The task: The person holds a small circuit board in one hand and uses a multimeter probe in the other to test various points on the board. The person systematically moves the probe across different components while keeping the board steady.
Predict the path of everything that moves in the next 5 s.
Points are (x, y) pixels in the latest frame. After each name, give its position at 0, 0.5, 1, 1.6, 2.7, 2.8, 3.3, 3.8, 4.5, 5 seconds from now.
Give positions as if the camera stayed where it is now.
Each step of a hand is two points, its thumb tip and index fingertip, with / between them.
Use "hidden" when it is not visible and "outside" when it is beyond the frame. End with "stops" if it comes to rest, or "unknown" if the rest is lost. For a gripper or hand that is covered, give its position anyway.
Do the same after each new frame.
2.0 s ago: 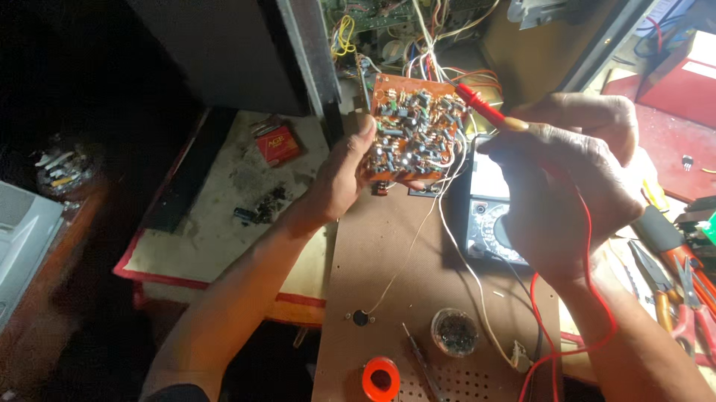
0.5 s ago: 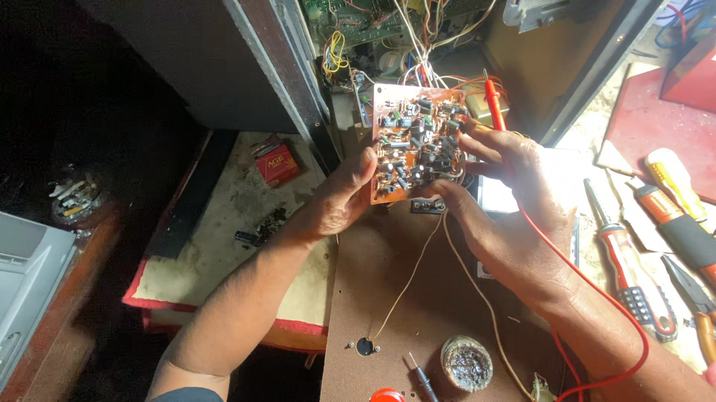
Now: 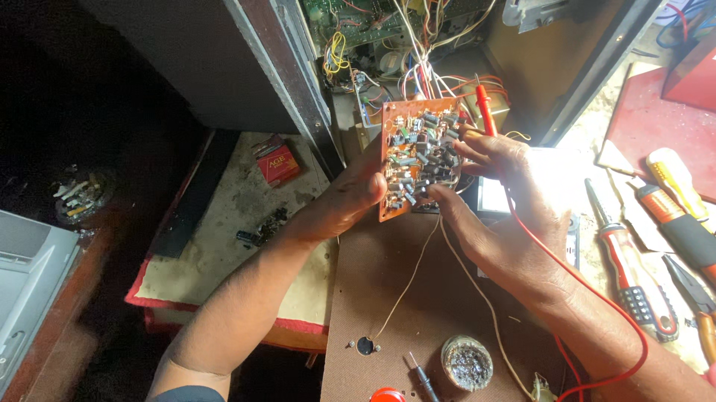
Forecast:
small brown circuit board: (421, 156) (395, 145) (391, 143) (402, 150) (409, 154) (410, 155) (409, 156) (406, 156) (391, 147) (384, 145)
red multimeter probe with lead: (488, 117) (451, 168) (475, 171) (437, 264) (452, 242) (451, 244) (449, 248) (456, 243) (462, 215) (459, 219)
left hand: (381, 181)/(424, 122) (350, 176)/(405, 132) (344, 170)/(403, 122) (358, 177)/(395, 120) (368, 189)/(404, 126) (370, 192)/(412, 133) (368, 196)/(401, 119) (366, 193)/(405, 131) (340, 155)/(379, 132) (325, 151)/(360, 124)
right hand: (433, 192)/(470, 142) (455, 211)/(442, 188) (465, 259)/(450, 225) (433, 215)/(397, 197) (410, 231)/(419, 180) (406, 238)/(415, 179) (405, 244)/(407, 188) (427, 217)/(419, 186) (420, 193)/(435, 159) (431, 188)/(431, 174)

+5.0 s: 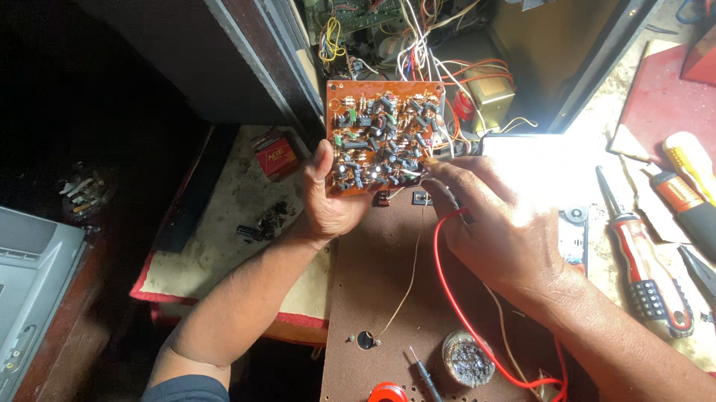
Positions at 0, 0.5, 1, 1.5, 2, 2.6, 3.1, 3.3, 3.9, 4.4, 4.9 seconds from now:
small brown circuit board: (384, 135) (384, 139) (397, 149) (398, 150) (382, 149) (373, 143) (370, 140) (374, 141) (374, 143) stops
red multimeter probe with lead: (461, 212) (460, 213) (462, 212) (467, 210) (462, 212) (526, 224) (479, 223) (456, 203) (460, 168) (433, 169) (427, 166)
left hand: (322, 143)/(359, 114) (321, 149)/(359, 118) (377, 184)/(337, 161) (336, 156)/(375, 137) (326, 162)/(370, 133) (316, 144)/(355, 119) (309, 138)/(355, 109) (311, 139)/(348, 112) (312, 143)/(353, 116) (313, 144)/(351, 119) (318, 150)/(366, 126)
right hand: (432, 180)/(432, 166) (437, 180)/(427, 167) (443, 182)/(433, 173) (439, 179)/(435, 171) (439, 178)/(432, 173) (512, 165)/(480, 142) (519, 198)/(468, 210) (537, 193)/(482, 166) (451, 205)/(461, 181) (452, 202)/(447, 181) (442, 202)/(432, 181)

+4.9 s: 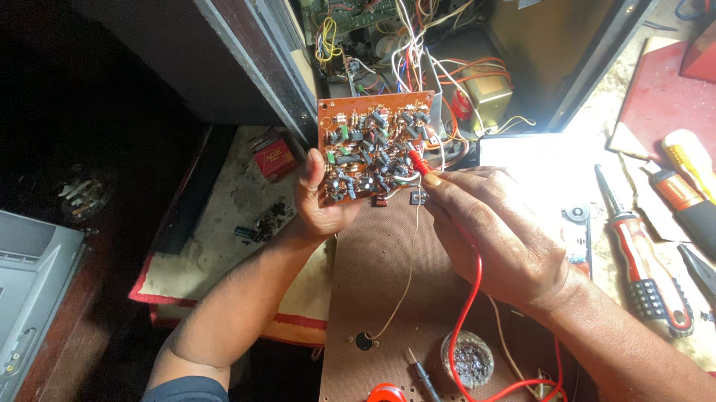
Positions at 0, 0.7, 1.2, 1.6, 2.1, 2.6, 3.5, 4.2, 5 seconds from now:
right hand: (437, 203)/(427, 181) (428, 208)/(423, 188) (431, 203)/(424, 187) (428, 211)/(418, 192) (426, 207)/(418, 186) (428, 215)/(412, 193) (427, 213)/(416, 193) (447, 212)/(426, 194) (435, 211)/(418, 190)

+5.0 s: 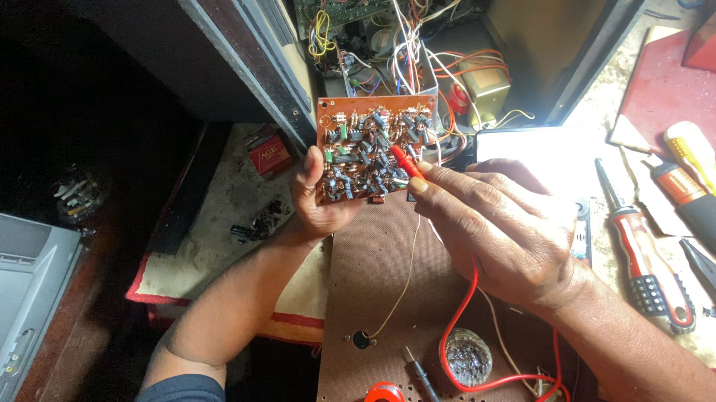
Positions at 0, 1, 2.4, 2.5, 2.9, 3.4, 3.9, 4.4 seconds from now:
small brown circuit board: (374, 147) (376, 149) (388, 156) (389, 157) (390, 156) stops
red multimeter probe with lead: (408, 166) (411, 165) (395, 186) (396, 186) (396, 186) (398, 185) (401, 183) (404, 183)
left hand: (316, 149)/(358, 128) (318, 152)/(360, 128) (336, 169)/(398, 136) (338, 170)/(395, 150) (339, 168)/(399, 148) (344, 175)/(414, 157) (347, 176)/(423, 155) (351, 176)/(417, 139)
right hand: (430, 209)/(413, 187) (425, 206)/(417, 187) (415, 227)/(400, 210) (417, 227)/(402, 210) (418, 229)/(400, 209) (413, 228)/(404, 208) (421, 230)/(409, 205) (429, 232)/(415, 204)

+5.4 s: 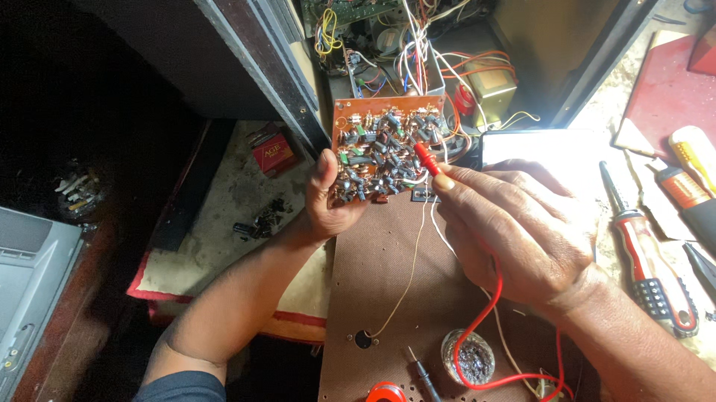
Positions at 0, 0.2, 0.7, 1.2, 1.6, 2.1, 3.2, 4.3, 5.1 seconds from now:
small brown circuit board: (386, 148) (383, 146) (372, 136) (372, 134) (371, 134) (374, 135) (370, 133) (370, 134) (379, 141)
red multimeter probe with lead: (430, 163) (433, 160) (449, 153) (449, 154) (449, 154) (450, 154) (437, 172) (430, 165) (451, 149)
left hand: (375, 185)/(327, 160) (323, 148)/(368, 131) (305, 132)/(348, 104) (305, 129)/(358, 105) (305, 127)/(355, 82) (305, 128)/(350, 98) (301, 133)/(341, 101) (301, 133)/(344, 100) (311, 140)/(347, 112)
right hand: (451, 204)/(439, 187) (446, 199)/(438, 181) (469, 179)/(454, 175) (464, 178)/(455, 178) (465, 178)/(458, 182) (465, 174)/(456, 178) (452, 194)/(441, 184) (444, 187)/(433, 179) (472, 175)/(454, 162)

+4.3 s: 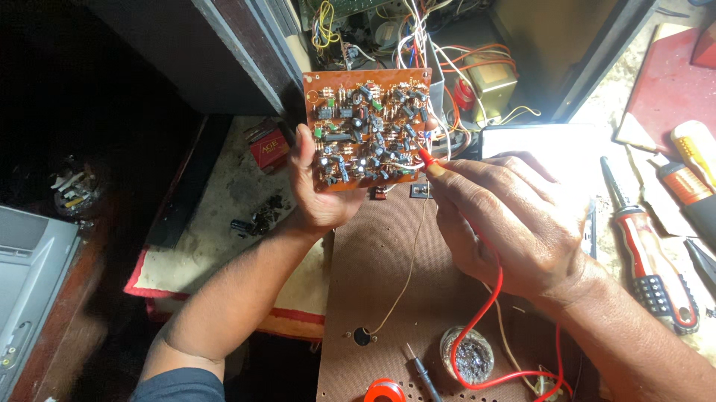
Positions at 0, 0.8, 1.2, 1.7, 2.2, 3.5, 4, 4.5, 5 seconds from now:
red multimeter probe with lead: (428, 160) (450, 143) (456, 145) (461, 225) (461, 219) (462, 229) (462, 225) (481, 239) (507, 254)
left hand: (298, 127)/(341, 93) (308, 134)/(344, 106) (297, 124)/(360, 94) (294, 124)/(347, 86) (299, 127)/(370, 93) (298, 132)/(360, 95) (297, 129)/(358, 90) (296, 126)/(378, 97) (303, 153)/(358, 105)
right hand: (443, 183)/(431, 174) (472, 170)/(453, 157) (465, 170)/(439, 155) (463, 197)/(420, 143) (458, 188)/(419, 137) (459, 179)/(413, 152) (465, 188)/(416, 148) (465, 180)/(432, 154) (473, 223)/(459, 150)

